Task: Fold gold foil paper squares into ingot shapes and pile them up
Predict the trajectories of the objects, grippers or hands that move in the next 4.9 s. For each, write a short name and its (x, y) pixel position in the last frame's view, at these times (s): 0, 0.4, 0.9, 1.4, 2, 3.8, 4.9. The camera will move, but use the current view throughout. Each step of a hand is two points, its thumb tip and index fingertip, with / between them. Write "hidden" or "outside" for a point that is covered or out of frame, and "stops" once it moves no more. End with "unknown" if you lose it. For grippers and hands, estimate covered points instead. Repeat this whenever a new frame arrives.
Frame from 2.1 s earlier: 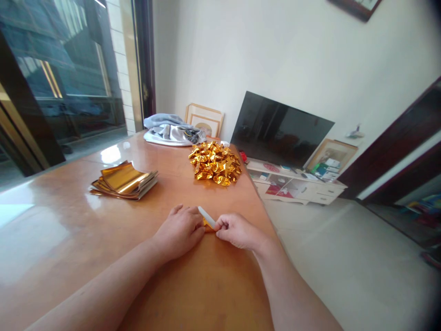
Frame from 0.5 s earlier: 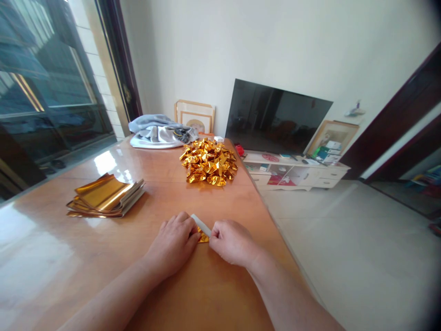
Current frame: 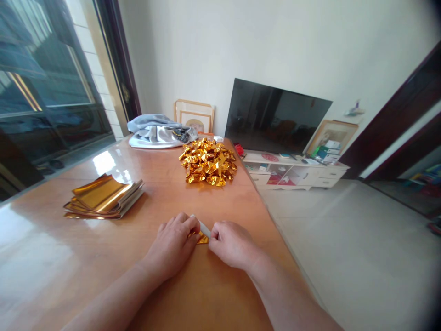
gold foil paper piece: (203, 234) (203, 233) (202, 232) (204, 235) (201, 234) (194, 230) (194, 231)
left hand: (198, 233)/(197, 236) (199, 233)/(201, 238) (199, 235)/(201, 235) (200, 235)/(202, 235) (195, 233)/(203, 236) (190, 245)/(205, 247) (185, 224)/(187, 222)
right hand: (215, 243)/(215, 245) (216, 244)/(216, 245) (213, 252)/(208, 249) (220, 261)/(221, 261) (212, 247)/(214, 247) (198, 244)/(207, 247) (203, 228)/(212, 232)

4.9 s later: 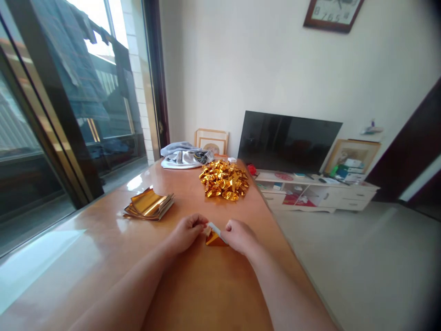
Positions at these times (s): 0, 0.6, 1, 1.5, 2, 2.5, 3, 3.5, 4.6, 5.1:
gold foil paper piece: (213, 235) (211, 224) (213, 233) (214, 244) (220, 238) (221, 239) (222, 239) (209, 211) stops
left hand: (206, 227)/(208, 226) (202, 215)/(206, 221) (212, 222)/(207, 230) (216, 225)/(213, 234) (212, 232)/(214, 235) (214, 238)/(219, 240) (217, 234)/(214, 242) (204, 217)/(203, 220) (212, 224)/(214, 229) (212, 226)/(213, 232)
right hand: (220, 234)/(227, 238) (221, 225)/(223, 227) (219, 220)/(218, 219) (217, 221)/(218, 226) (223, 217)/(223, 221) (223, 218)/(224, 222) (222, 217)/(222, 221) (216, 225)/(214, 222) (218, 219)/(216, 226) (224, 217)/(219, 224)

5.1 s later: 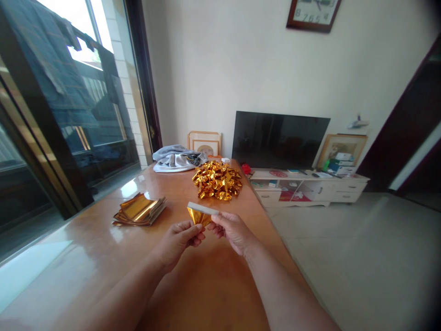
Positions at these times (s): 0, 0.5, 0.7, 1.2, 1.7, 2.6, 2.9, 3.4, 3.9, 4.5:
gold foil paper piece: (201, 215) (204, 217) (203, 217) (196, 221) (195, 223) (177, 229) (147, 275) hidden hidden hidden
right hand: (214, 217)/(210, 225) (210, 221)/(209, 219) (209, 223)/(207, 221) (204, 224)/(199, 215) (204, 224)/(199, 216) (184, 229)/(182, 210) (178, 254)/(167, 257) unknown

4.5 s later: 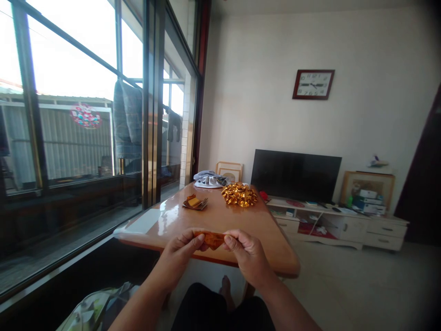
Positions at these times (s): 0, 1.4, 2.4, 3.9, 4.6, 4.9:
gold foil paper piece: (212, 240) (220, 245) (226, 256) (223, 266) (224, 259) (224, 259)
left hand: (204, 237)/(211, 236) (216, 236)/(217, 242) (225, 247)/(227, 253) (219, 248)/(217, 255) (220, 242)/(219, 249) (222, 243)/(220, 249)
right hand: (229, 239)/(223, 241) (235, 239)/(229, 246) (236, 251)/(234, 260) (223, 255)/(224, 260) (227, 249)/(228, 256) (227, 248)/(228, 253)

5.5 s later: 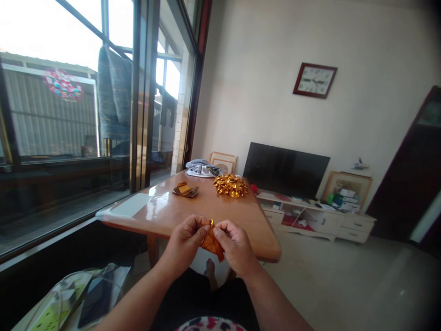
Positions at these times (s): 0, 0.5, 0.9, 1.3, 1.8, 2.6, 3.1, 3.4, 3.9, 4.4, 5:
gold foil paper piece: (212, 241) (212, 240) (212, 242) (213, 243) (215, 248) (218, 252) (221, 251) (221, 255) (206, 227) (211, 229) (215, 229)
left hand: (212, 227)/(207, 230) (213, 227)/(212, 230) (215, 229)/(211, 231) (215, 228)/(213, 234) (218, 233)/(214, 241) (219, 234)/(215, 242) (220, 238)/(219, 242) (221, 236)/(216, 244) (204, 220)/(203, 228) (202, 220)/(204, 226) (215, 226)/(213, 232)

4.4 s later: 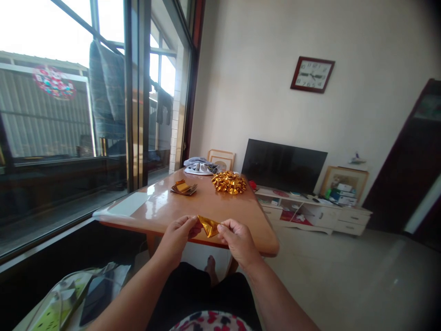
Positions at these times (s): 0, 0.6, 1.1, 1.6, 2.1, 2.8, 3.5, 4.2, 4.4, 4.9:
gold foil paper piece: (208, 226) (213, 226) (212, 235) (211, 236) (209, 228) (211, 232) (215, 243) (212, 245) (211, 246) (206, 229)
left hand: (199, 217)/(202, 223) (212, 223)/(210, 229) (214, 227)/(212, 232) (217, 230)/(212, 234) (213, 223)/(208, 228) (215, 225)/(211, 230) (221, 235)/(218, 240) (221, 235)/(216, 243) (220, 236)/(216, 243) (213, 231)/(208, 239)
right hand: (221, 226)/(220, 232) (218, 227)/(218, 227) (219, 228)/(219, 233) (220, 227)/(219, 233) (219, 227)/(215, 225) (217, 224)/(216, 225) (223, 228)/(224, 235) (219, 228)/(221, 236) (219, 228)/(221, 237) (224, 223)/(224, 231)

